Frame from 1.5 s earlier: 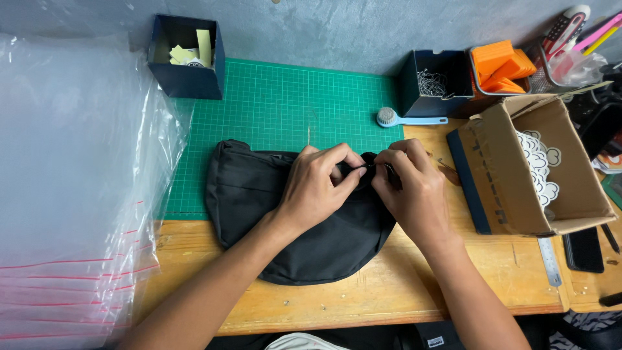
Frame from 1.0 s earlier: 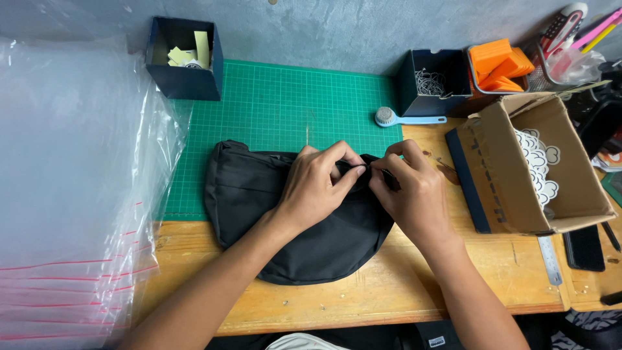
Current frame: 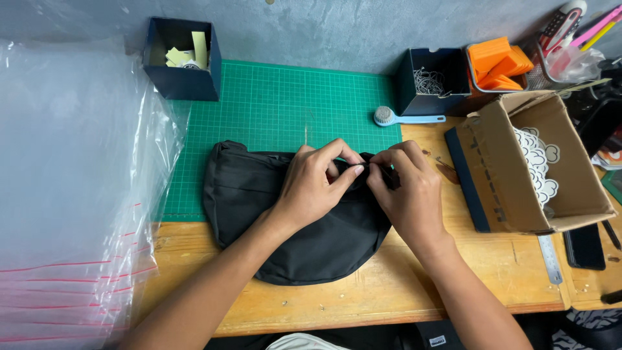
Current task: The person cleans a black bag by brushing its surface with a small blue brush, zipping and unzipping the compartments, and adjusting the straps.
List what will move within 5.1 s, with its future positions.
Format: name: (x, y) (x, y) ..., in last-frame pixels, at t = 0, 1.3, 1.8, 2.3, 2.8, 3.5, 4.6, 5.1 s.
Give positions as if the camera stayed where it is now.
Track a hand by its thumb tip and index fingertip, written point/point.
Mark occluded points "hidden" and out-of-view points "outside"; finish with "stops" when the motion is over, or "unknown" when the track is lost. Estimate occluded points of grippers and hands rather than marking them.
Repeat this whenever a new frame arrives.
skull-and-crossbones hang tag: hidden hidden hidden hidden hidden hidden (532, 143) (408, 129)
small metal tag pin: (365, 164) (363, 165) (360, 167) (358, 166) (369, 172) (392, 173) (394, 171) (385, 165)
left hand: (358, 171)/(355, 166) (354, 170)/(353, 164) (355, 176)/(358, 160) (348, 172)/(351, 149) (363, 180)/(366, 167) (388, 185)/(390, 182) (390, 175)/(395, 170) (382, 167)/(388, 166)
right hand: (375, 163)/(375, 162) (368, 167)/(368, 166) (365, 167)/(367, 166) (370, 165)/(369, 163) (367, 171)/(365, 167) (470, 147)/(469, 149) (582, 131)/(582, 129) (427, 150)/(425, 124)

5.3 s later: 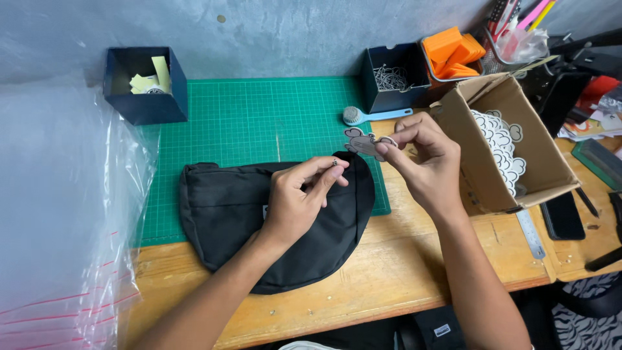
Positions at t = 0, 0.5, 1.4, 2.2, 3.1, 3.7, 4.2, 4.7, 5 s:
skull-and-crossbones hang tag: (366, 145) (350, 161) (347, 168) (355, 178) (341, 192) (341, 194) (338, 196) (334, 190) (333, 188)
left hand: (339, 166)/(346, 165) (341, 168)/(347, 173) (341, 169)/(348, 175) (328, 161)/(340, 159) (341, 168)/(349, 164) (347, 173)/(343, 178) (341, 175)/(344, 166) (338, 165)/(345, 164) (337, 171)/(334, 175)
right hand: (379, 144)/(385, 138) (353, 162)/(354, 162) (347, 171)/(350, 176) (348, 162)/(347, 161) (351, 163)/(349, 163) (353, 167)/(338, 165) (344, 162)/(345, 166) stops

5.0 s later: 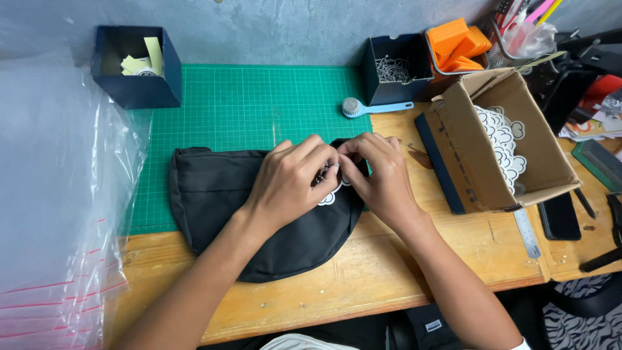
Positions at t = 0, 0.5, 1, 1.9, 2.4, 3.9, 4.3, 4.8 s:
left hand: (334, 163)/(332, 166) (330, 155)/(333, 160) (325, 152)/(331, 154) (330, 162)/(336, 155) (332, 161)/(335, 155) (325, 155)/(334, 148) (332, 163)/(332, 149) (325, 150)/(326, 144)

